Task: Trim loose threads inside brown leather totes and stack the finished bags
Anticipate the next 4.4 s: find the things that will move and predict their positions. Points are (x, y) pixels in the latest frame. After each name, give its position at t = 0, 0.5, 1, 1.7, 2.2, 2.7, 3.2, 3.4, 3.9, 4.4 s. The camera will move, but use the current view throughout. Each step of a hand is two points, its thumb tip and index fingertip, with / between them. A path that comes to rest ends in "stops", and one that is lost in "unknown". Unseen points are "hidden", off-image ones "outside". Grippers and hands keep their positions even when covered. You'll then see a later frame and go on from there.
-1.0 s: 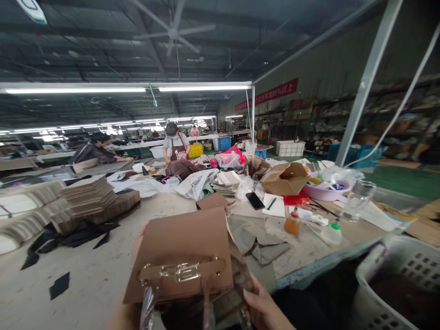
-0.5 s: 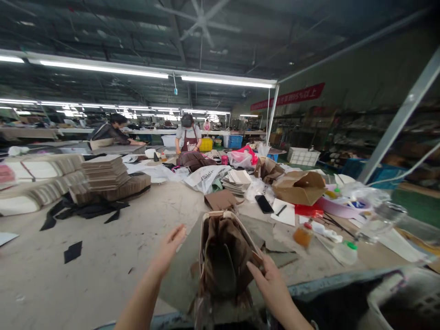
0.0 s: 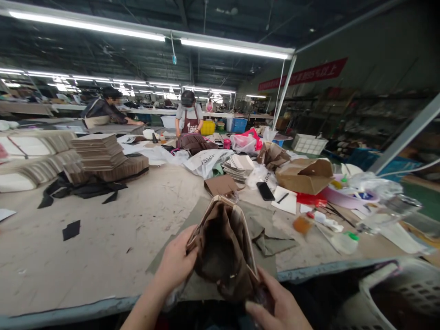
brown leather tote bag: (221, 252) (228, 254) (224, 250) (225, 247) (225, 245) (222, 241) (224, 241) (225, 240) (224, 237) (227, 235)
left hand: (197, 246)/(201, 225) (205, 236)/(205, 226) (202, 233)/(201, 224) (203, 233)/(204, 223) (211, 240)/(209, 227) (205, 218)/(197, 227) (207, 220)/(197, 229) (209, 221)/(198, 229) (219, 205)/(213, 212) (226, 204)/(221, 205)
right hand: (252, 303)/(248, 261) (227, 226)/(219, 213) (222, 220)/(224, 219) (217, 211)/(221, 212) (217, 210)/(220, 210) (223, 217)/(229, 212) (224, 201)/(225, 202) (224, 201)/(225, 203) (225, 204)/(227, 199) (233, 204)/(236, 201)

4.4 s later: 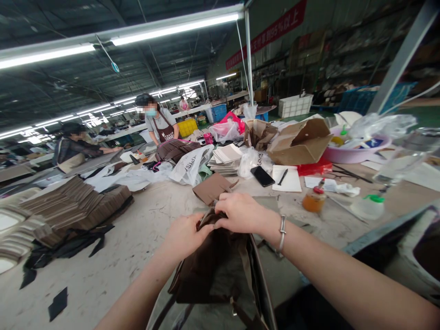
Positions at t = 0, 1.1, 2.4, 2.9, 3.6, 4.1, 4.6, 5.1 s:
brown leather tote bag: (219, 269) (219, 269) (219, 270) (229, 290) (227, 278) (225, 270) (228, 265) (228, 264)
left hand: (210, 224)/(207, 225) (213, 222)/(208, 224) (210, 214)/(208, 218) (184, 251)/(178, 259) (227, 239)/(223, 230) (222, 220)/(218, 224) stops
right hand: (216, 223)/(220, 215) (215, 210)/(216, 211) outside/(276, 263) (287, 247)/(275, 216) (258, 237)/(252, 226) (256, 228)/(248, 226) (258, 237)/(251, 222) (246, 223)/(249, 228)

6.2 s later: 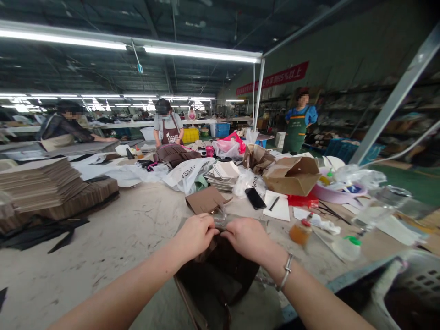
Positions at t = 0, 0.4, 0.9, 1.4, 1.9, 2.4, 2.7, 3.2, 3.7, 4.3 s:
brown leather tote bag: (217, 277) (223, 282) (229, 286) (231, 283) (229, 285) (231, 295) (231, 293) (233, 289) (228, 288) (226, 290)
left hand: (216, 231)/(213, 233) (213, 249)/(210, 237) (222, 229)/(215, 233) (223, 226)/(217, 230) (208, 246)/(215, 224) (221, 239)/(218, 241) (219, 233)/(215, 237) (220, 232)/(215, 237) (219, 241)/(217, 229) (217, 238)/(216, 238)
right hand: (224, 234)/(230, 237) (232, 238)/(240, 243) (241, 248)/(250, 256) (233, 256)/(244, 250) (235, 234)/(243, 243) (239, 241)/(247, 253) (237, 250)/(241, 242) (242, 232)/(238, 219) (232, 233)/(234, 238) (232, 232)/(236, 238)

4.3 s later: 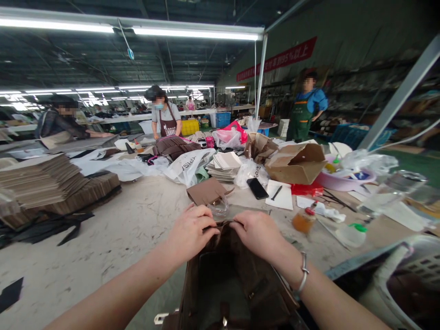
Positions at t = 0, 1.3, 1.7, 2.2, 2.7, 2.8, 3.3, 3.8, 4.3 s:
brown leather tote bag: (227, 280) (230, 277) (230, 277) (223, 278) (223, 278) (226, 279) (231, 276) (232, 288) (218, 298)
left hand: (217, 229)/(216, 229) (214, 224)/(218, 225) (213, 223)/(217, 225) (208, 226)/(211, 223) (208, 237)/(216, 221) (213, 236)/(218, 221) (220, 221)/(217, 229) (212, 230)/(219, 221) (218, 231)/(222, 227)
right hand: (232, 223)/(237, 229) (231, 222)/(234, 228) (228, 226)/(227, 209) (224, 220)/(223, 224) (223, 221)/(224, 225) (224, 221)/(222, 224) (258, 202)/(243, 196) (265, 248)/(270, 258) (248, 245)/(252, 235)

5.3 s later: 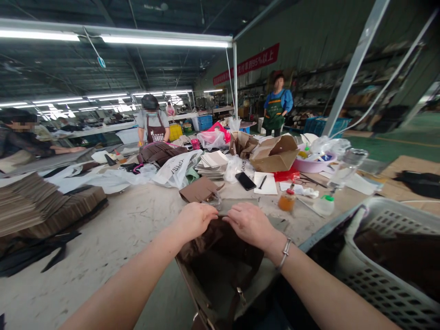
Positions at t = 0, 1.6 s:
left hand: (216, 217)/(220, 216) (213, 215)/(210, 223)
right hand: (225, 219)/(230, 222) (246, 226)/(243, 217)

